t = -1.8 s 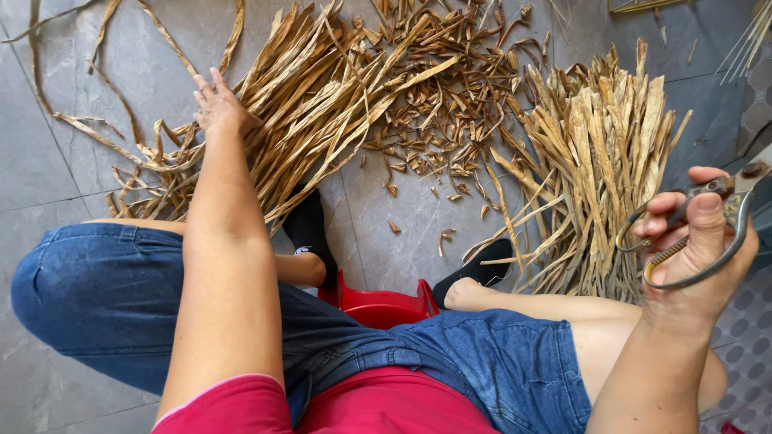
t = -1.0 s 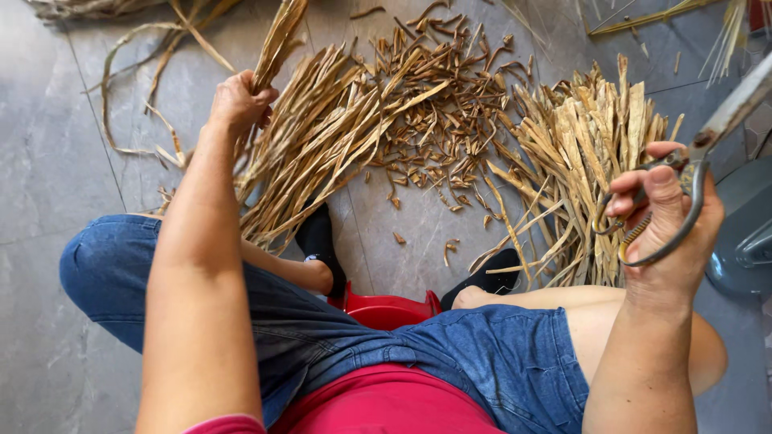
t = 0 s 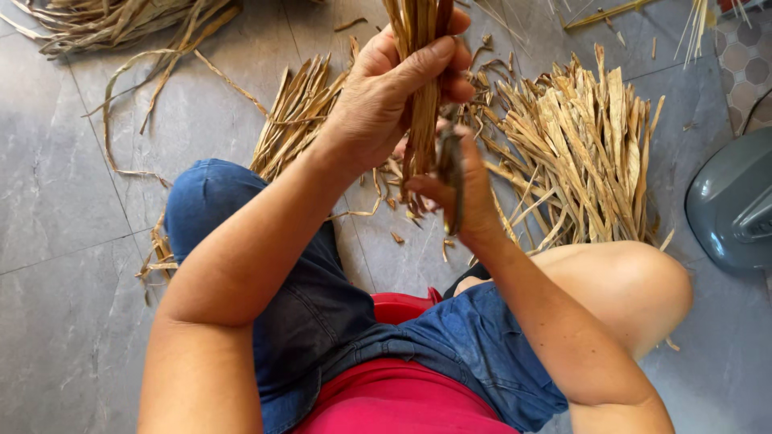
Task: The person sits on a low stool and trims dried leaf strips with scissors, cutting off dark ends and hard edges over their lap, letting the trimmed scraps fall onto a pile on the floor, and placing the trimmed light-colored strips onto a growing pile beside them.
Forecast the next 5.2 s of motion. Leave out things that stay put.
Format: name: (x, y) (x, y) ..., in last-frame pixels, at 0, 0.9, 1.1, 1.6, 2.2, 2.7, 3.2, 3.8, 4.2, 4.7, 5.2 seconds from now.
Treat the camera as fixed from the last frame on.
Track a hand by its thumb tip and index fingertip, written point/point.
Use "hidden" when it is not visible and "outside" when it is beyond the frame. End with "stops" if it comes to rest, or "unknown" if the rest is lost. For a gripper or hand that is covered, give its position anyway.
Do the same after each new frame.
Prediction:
metal scissors: (451, 157) (564, 145) (544, 169) (541, 167) (616, 150) (602, 160) (587, 162) (541, 179) (512, 172) (506, 179) (518, 173)
bunch of dried leaf strips: (422, 84) (409, 105) (418, 107) (426, 128) (440, 146) (429, 142) (422, 135) (421, 132) (421, 137) stops
left hand: (434, 46)/(454, 25) (441, 94)/(449, 93) (445, 106)/(452, 105) (453, 127)/(465, 133) (461, 143)/(484, 150) (449, 160)/(446, 159) (449, 144)/(463, 135) (443, 126)/(455, 145) (449, 142)/(443, 163) (452, 145)/(447, 168) (446, 146)/(420, 184)
right hand: (413, 180)/(431, 138) (538, 181)/(539, 145) (525, 198)/(524, 158) (519, 196)/(520, 175) (584, 178)/(587, 142) (560, 195)/(583, 149) (549, 195)/(569, 164) (509, 221)/(529, 175) (489, 217)/(511, 170) (485, 217)/(499, 175) (494, 209)/(504, 180)

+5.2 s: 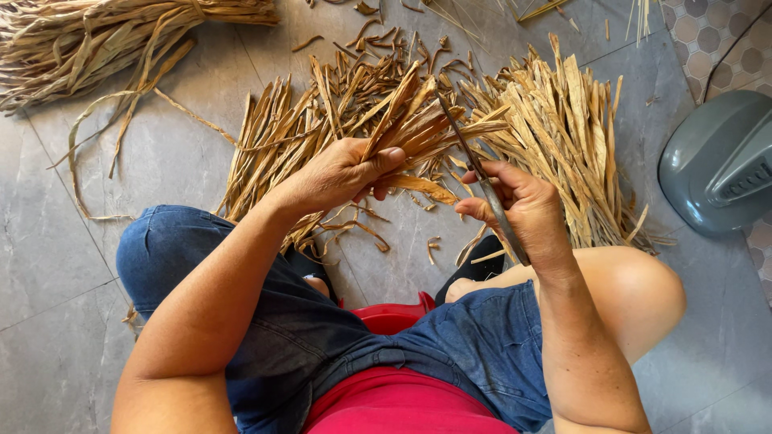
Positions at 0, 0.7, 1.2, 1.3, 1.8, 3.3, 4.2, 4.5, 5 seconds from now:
metal scissors: (478, 169) (471, 173) (473, 177) (474, 178) (471, 180) (494, 151) (473, 166) (476, 166) (527, 141)
bunch of dried leaf strips: (380, 151) (382, 157) (378, 155) (378, 155) (381, 162) (389, 172) (377, 151) (377, 147) (371, 144)
left hand: (400, 152)/(383, 192) (400, 163)/(376, 189) (396, 159)/(405, 173) (397, 157)/(383, 192) (399, 169)/(376, 195) (410, 213)/(416, 183) (391, 166)/(393, 139) (388, 163)/(394, 136) (391, 156)/(387, 150)
right hand: (459, 207)/(466, 177) (450, 211)/(464, 170) (450, 212)/(460, 178) (451, 211)/(461, 185) (448, 212)/(462, 174) (465, 179)/(474, 163) (451, 211)/(471, 169) (453, 207)/(466, 176) (496, 162)/(503, 144)

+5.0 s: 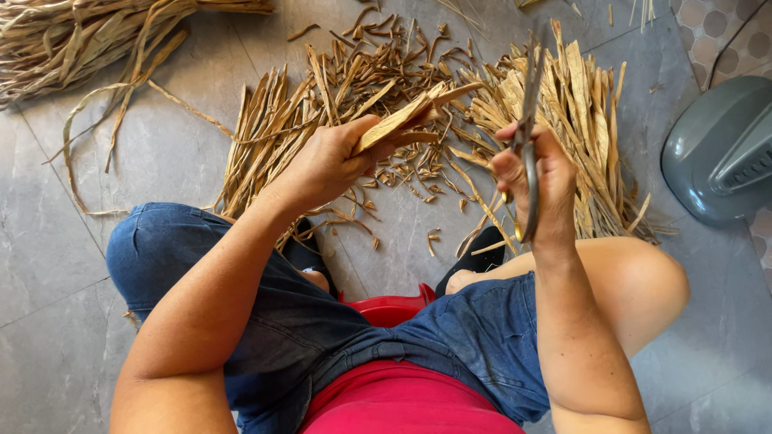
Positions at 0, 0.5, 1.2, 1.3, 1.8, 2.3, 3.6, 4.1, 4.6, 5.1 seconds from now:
metal scissors: (525, 135) (515, 139) (559, 101) (541, 105) (530, 112) (495, 108) (569, 118) (445, 203) (430, 264) (580, 113)
bunch of dried leaf strips: (369, 139) (376, 147) (401, 164) (402, 166) (406, 160) (419, 138) (433, 135) (289, 93) (294, 115) (275, 122)
left hand: (390, 151)/(385, 144) (407, 173)/(405, 156) (418, 191)/(419, 182) (420, 194)/(425, 185) (429, 184)/(439, 173) (420, 170)/(416, 70) (351, 53)/(373, 51) (245, 23)/(270, 11) (255, 33)/(289, 27) (252, 45)/(299, 49)
right hand: (494, 156)/(501, 138) (477, 157)/(492, 133) (496, 133)/(525, 100) (484, 140)/(510, 105) (475, 134)/(501, 102) (445, 154)/(474, 105) (482, 144)/(519, 121) (423, 232)/(429, 210) (427, 281)/(422, 261) (541, 134)/(564, 112)

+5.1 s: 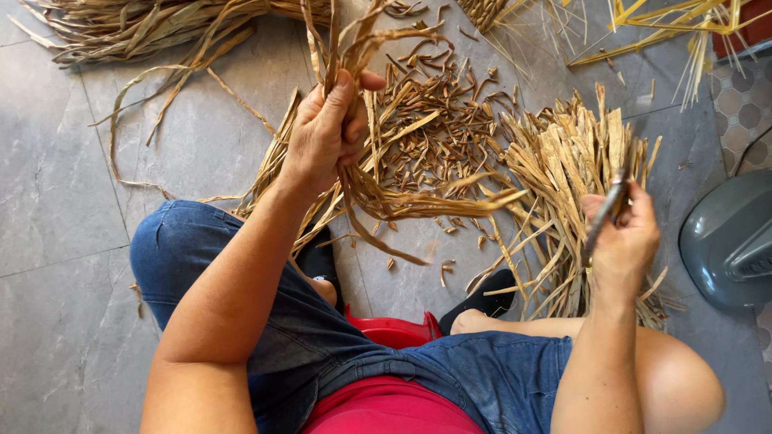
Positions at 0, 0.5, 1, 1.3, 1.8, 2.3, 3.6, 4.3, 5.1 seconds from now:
metal scissors: (619, 187) (474, 213) (461, 199) (484, 200) (482, 204) (482, 201) (469, 220) (469, 221) (470, 213)
bunch of dried leaf strips: (344, 145) (392, 140) (393, 146) (393, 148) (418, 178) (420, 183) (408, 169) (399, 165) (407, 167)
left hand: (343, 77)/(380, 86) (402, 122)/(441, 140) (404, 140)/(402, 176) (405, 140)/(438, 138) (424, 188)/(451, 171) (427, 195)/(456, 184) (415, 176)/(429, 176) (407, 166)/(431, 161) (412, 181)/(429, 169)
right hand: (579, 199)/(602, 183) (457, 256)/(470, 201) (442, 246)/(470, 191) (456, 241)/(476, 195) (461, 250)/(478, 189) (462, 243)/(482, 195) (445, 255)/(472, 212) (446, 250)/(461, 216) (447, 246)/(472, 210)

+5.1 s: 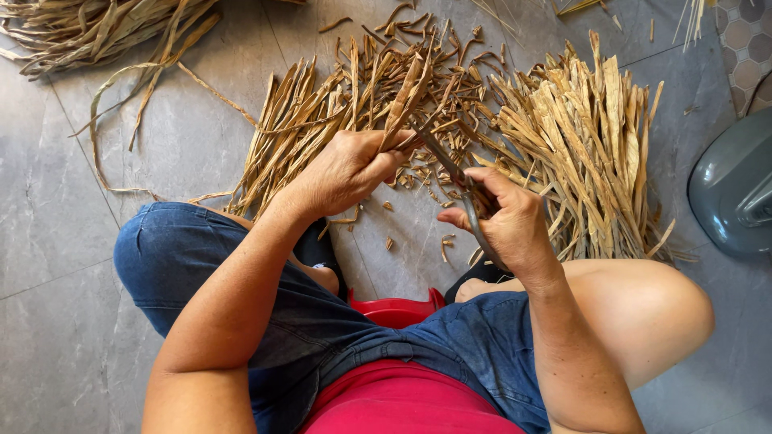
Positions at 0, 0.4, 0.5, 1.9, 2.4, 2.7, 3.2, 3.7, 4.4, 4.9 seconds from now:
metal scissors: (461, 181) (488, 186) (463, 185) (457, 188) (475, 171) (409, 200) (469, 155) (454, 150) (570, 145) (603, 154)
bunch of dried leaf strips: (388, 139) (382, 138) (382, 139) (308, 119) (302, 123) (308, 133) (302, 135) (341, 92) (563, 123) (534, 139)
left hand: (395, 153)/(412, 139) (390, 148)/(396, 152) (390, 148)/(387, 161) (310, 74)/(340, 68) (301, 69)/(335, 67) (306, 76)/(347, 76) (299, 80)/(337, 82) (363, 75)/(370, 93) (475, 151)/(487, 188) (401, 55)/(417, 44)
right hand: (440, 219)/(463, 177) (456, 209)/(476, 171) (441, 222)/(461, 180) (455, 212)/(436, 190) (483, 187)/(449, 186) (427, 205)/(391, 210) (457, 170)/(445, 158) (416, 186)/(433, 151) (534, 129)/(562, 101) (602, 151)/(627, 123)

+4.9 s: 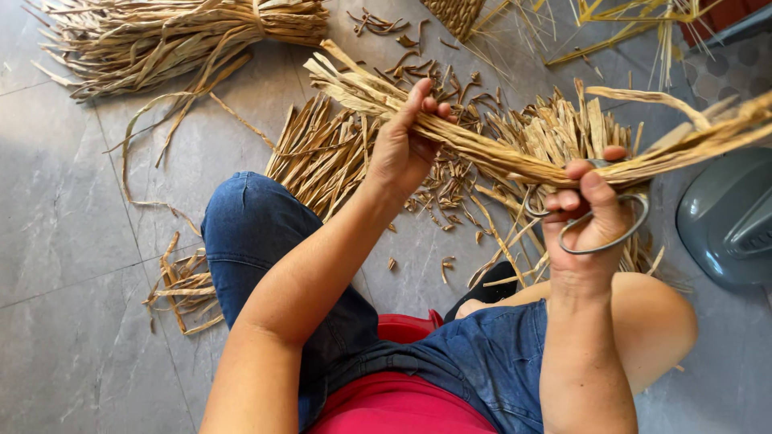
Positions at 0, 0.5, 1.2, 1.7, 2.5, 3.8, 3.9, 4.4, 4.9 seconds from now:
metal scissors: (594, 181) outside (660, 316) outside (533, 161) (507, 158) (509, 162) (524, 174) (528, 180)
bunch of dried leaf strips: (531, 166) (635, 209) (604, 226) hidden hidden hidden hidden hidden hidden
thin twisted leaf strip: (244, 122) (244, 122) (244, 122) (244, 122) (244, 122) (200, 161) (239, 173) stops
long curved leaf strip: (127, 145) (127, 145) (127, 145) (127, 145) (127, 145) (127, 145) (127, 145) (127, 145) (146, 131)
left hand: (413, 92)/(427, 84) (528, 125)/(530, 141) (490, 177)/(488, 173) (307, 122)/(302, 116) (320, 156)/(321, 138) (278, 117)/(266, 117) (293, 144)/(274, 132) (248, 92)/(228, 87) (231, 108)/(225, 110)
right hand: (592, 177)/(613, 154) outside (673, 290)/(646, 284) (695, 390)/(697, 395) (519, 193)/(535, 163) (501, 187)/(515, 153) (505, 193)/(518, 156) (521, 202)/(532, 167) (530, 206)/(536, 172)

